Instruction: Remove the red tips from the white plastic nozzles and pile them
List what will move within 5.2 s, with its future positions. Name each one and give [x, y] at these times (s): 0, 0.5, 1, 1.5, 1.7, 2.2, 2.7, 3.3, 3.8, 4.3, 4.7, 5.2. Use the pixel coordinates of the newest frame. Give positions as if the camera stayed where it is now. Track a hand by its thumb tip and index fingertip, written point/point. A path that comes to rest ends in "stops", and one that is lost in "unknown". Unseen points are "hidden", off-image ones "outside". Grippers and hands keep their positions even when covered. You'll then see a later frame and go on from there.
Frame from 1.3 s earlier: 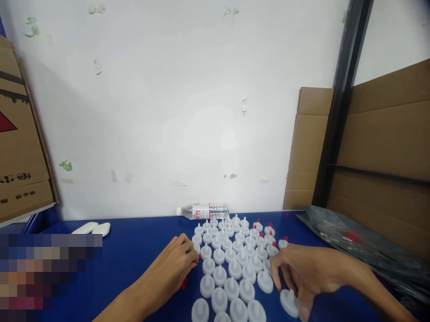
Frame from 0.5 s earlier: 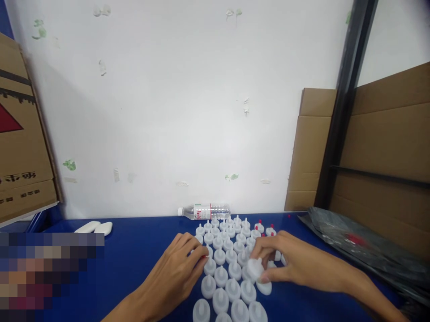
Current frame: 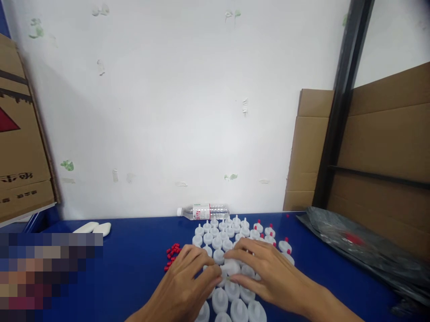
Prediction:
white plastic nozzle: [230, 268] [229, 275] [227, 274] [225, 271] [225, 276] [221, 276] [221, 279] [223, 283] [225, 287] [223, 280] [227, 285] [228, 288]
small red tip: hidden hidden hidden [215, 269] [216, 271] hidden hidden hidden hidden hidden hidden [218, 285]
left hand: [216, 272]/[221, 279] [214, 281]/[224, 284] [211, 278]/[224, 278] [213, 267]/[219, 266] [212, 269]/[218, 274] [205, 277]/[212, 294] [213, 280]/[214, 298] [218, 287]/[216, 303] [215, 291]/[216, 302] [217, 280]/[214, 298] [215, 281]/[213, 298] [212, 280]/[215, 294]
right hand: [233, 279]/[225, 259] [228, 291]/[222, 267] [228, 286]/[220, 264] [229, 284]/[218, 261] [229, 292]/[220, 264] [229, 299]/[220, 271] [227, 302]/[220, 272] [235, 299]/[224, 286] [240, 312]/[221, 300] [228, 289]/[223, 282] [231, 292]/[220, 280] [231, 302]/[218, 278]

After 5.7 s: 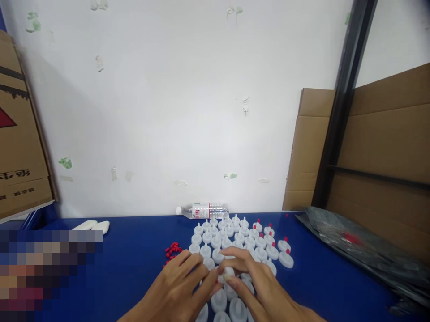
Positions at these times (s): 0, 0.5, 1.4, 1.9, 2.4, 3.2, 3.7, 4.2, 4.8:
white plastic nozzle: [228, 275] [227, 280] [265, 222] [290, 287] stops
white plastic nozzle: [270, 267] [270, 267] [270, 267] [270, 267] [270, 269] [243, 254] [233, 286] [233, 280] [232, 280]
small red tip: hidden hidden [258, 218] [274, 244] [292, 276] stops
left hand: [214, 280]/[219, 276] [208, 275]/[213, 287] [194, 246]/[192, 260] [196, 257]/[202, 264] [194, 259]/[200, 266] [197, 257]/[201, 264] [217, 281]/[225, 280] [220, 279]/[223, 280] [222, 283]/[222, 278]
right hand: [230, 280]/[222, 253] [225, 299]/[218, 267] [257, 222]/[260, 221] [295, 286]/[289, 277] [274, 266]/[269, 267] [239, 259]/[234, 251] [227, 310]/[233, 281] [229, 300]/[231, 272] [231, 300]/[232, 284]

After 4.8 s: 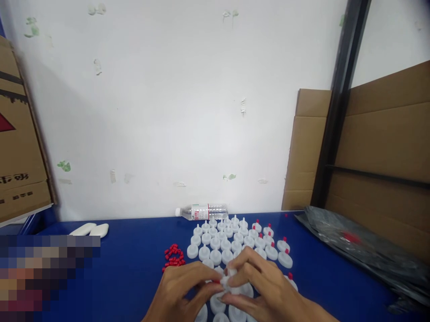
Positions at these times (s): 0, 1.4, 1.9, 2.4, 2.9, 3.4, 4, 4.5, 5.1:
white plastic nozzle: [230, 281] [261, 234] [271, 271] stops
white plastic nozzle: [260, 254] [260, 254] [260, 254] [258, 247] [256, 230] [247, 236] [233, 257] [230, 272] [224, 273]
small red tip: [222, 280] [252, 231] [272, 261] stops
left hand: [220, 284]/[221, 279] [188, 245]/[190, 249] [189, 248]/[197, 245] [189, 244]/[193, 249] [189, 262]/[186, 271] [185, 264]/[185, 275] [201, 256]/[209, 258] [215, 271]/[222, 272] [202, 271]/[216, 280]
right hand: [229, 302]/[231, 285] [255, 231]/[256, 231] [267, 256]/[265, 253] [261, 240]/[263, 246] [254, 230]/[253, 229] [245, 238]/[242, 234] [233, 268]/[224, 246] [228, 286]/[220, 263] [225, 286]/[213, 259]

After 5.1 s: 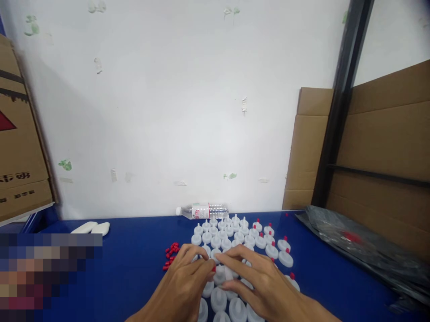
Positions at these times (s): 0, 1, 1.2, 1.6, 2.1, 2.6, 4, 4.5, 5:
white plastic nozzle: [271, 269] [271, 269] [271, 269] [271, 269] [271, 269] [271, 269] [269, 270] [257, 248] [255, 249]
white plastic nozzle: [225, 272] [241, 256] [254, 233] [260, 232] [260, 245] [260, 251] [260, 252] hidden hidden
small red tip: [273, 260] [273, 260] [273, 260] [273, 260] [273, 260] [273, 260] [270, 262] [263, 246] [260, 245]
small red tip: [214, 269] [234, 254] [246, 231] [252, 228] [260, 238] [262, 243] hidden hidden hidden
left hand: [202, 270]/[217, 279] [198, 260]/[196, 278] [193, 252]/[187, 268] [191, 256]/[187, 271] [191, 263]/[186, 272] [190, 265]/[187, 276] [187, 264]/[185, 276] stops
right hand: [226, 285]/[214, 258] [243, 249]/[232, 248] [250, 232]/[249, 232] [253, 229]/[256, 230] [262, 240]/[261, 244] [263, 245]/[264, 251] [274, 282]/[267, 266] [260, 257]/[259, 246] [258, 257]/[256, 246]

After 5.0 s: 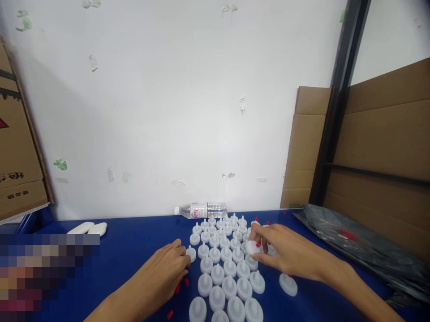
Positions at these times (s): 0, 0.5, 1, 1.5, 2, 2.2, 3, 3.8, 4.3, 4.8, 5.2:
white plastic nozzle: [253, 248] [251, 250] [247, 252] [241, 248] [233, 261] [232, 267] [228, 276] [228, 277] [228, 274] [228, 275] [225, 277]
small red tip: [258, 244] [253, 245] [245, 246] [240, 244] [228, 259] [225, 265] hidden hidden hidden hidden hidden
left hand: [183, 266]/[185, 277] [184, 261]/[188, 272] [185, 262]/[193, 273] [196, 263]/[200, 269] [197, 269]/[215, 263] [195, 274]/[218, 268] [202, 276]/[222, 275] [203, 278]/[222, 279] [206, 279]/[223, 279] [206, 280]/[222, 279] [208, 285]/[221, 285]
right hand: [256, 256]/[254, 245] [252, 258]/[248, 246] [249, 260]/[243, 249] [244, 258]/[235, 241] [236, 272]/[225, 253] [234, 280]/[223, 258] [230, 291]/[219, 268] [230, 293]/[220, 272] [230, 289]/[219, 263] [227, 292]/[219, 266] [225, 297]/[215, 272]

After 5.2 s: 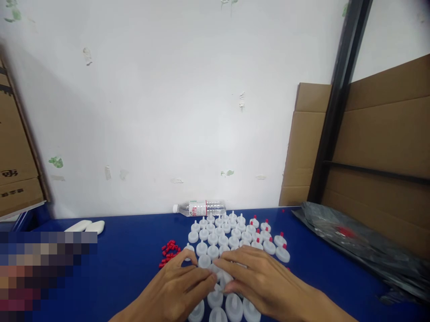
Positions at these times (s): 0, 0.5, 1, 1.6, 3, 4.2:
white plastic nozzle: [224, 276] [229, 260] [227, 262] [227, 265] [226, 268] [253, 231]
small red tip: hidden [215, 263] [215, 264] [215, 270] hidden [244, 224]
left hand: [206, 283]/[219, 283] [200, 268]/[213, 267] [196, 273]/[213, 268] [196, 286]/[215, 277] [200, 280]/[217, 273] [197, 277]/[215, 269]
right hand: [223, 295]/[213, 270] [227, 272]/[216, 254] [226, 271]/[216, 255] [227, 276]/[215, 259] [223, 280]/[211, 263] [249, 225]/[247, 228]

